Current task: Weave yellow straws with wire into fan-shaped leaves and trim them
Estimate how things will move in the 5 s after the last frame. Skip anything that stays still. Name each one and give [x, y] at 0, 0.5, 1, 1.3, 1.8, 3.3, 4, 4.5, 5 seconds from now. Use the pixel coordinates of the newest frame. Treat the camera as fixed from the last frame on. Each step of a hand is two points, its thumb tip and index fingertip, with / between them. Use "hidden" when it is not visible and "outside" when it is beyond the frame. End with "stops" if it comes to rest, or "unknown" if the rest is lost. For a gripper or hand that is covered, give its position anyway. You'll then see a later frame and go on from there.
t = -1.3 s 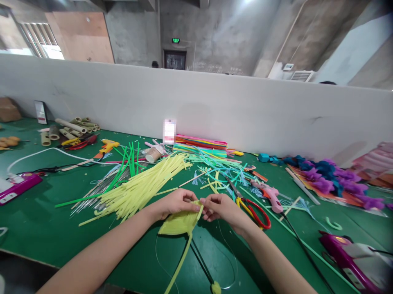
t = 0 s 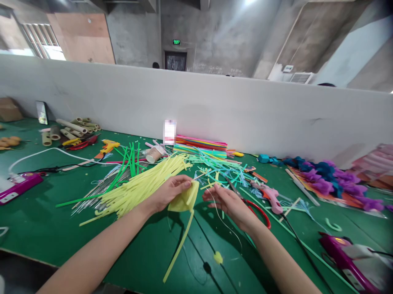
yellow fan-shaped woven leaf on wire stem: [186, 198] [179, 188] [199, 177] [204, 171] [202, 183] [211, 205] stops
left hand: [192, 183]/[195, 186] [177, 175]/[174, 184] [180, 167]/[188, 170] [178, 166]/[185, 180] [192, 181]/[191, 186] [203, 198]/[203, 196] [202, 198]/[202, 197] [202, 200]/[202, 200] [198, 192]/[197, 207]
right hand: [213, 186]/[205, 194] [190, 200]/[181, 202] [228, 178]/[220, 180] [238, 176]/[229, 177] [221, 180]/[212, 183] [207, 195]/[205, 198] [207, 195]/[205, 198] [204, 198]/[201, 200] [208, 193]/[203, 197]

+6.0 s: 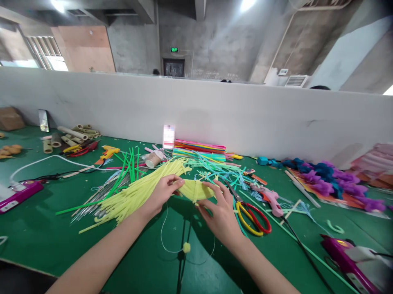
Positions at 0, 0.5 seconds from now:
yellow fan-shaped woven leaf on wire stem: [196, 190] [192, 198]
left hand: [186, 180]/[186, 183] [191, 204]/[194, 190]
right hand: [200, 204]/[198, 205] [192, 213]/[189, 214]

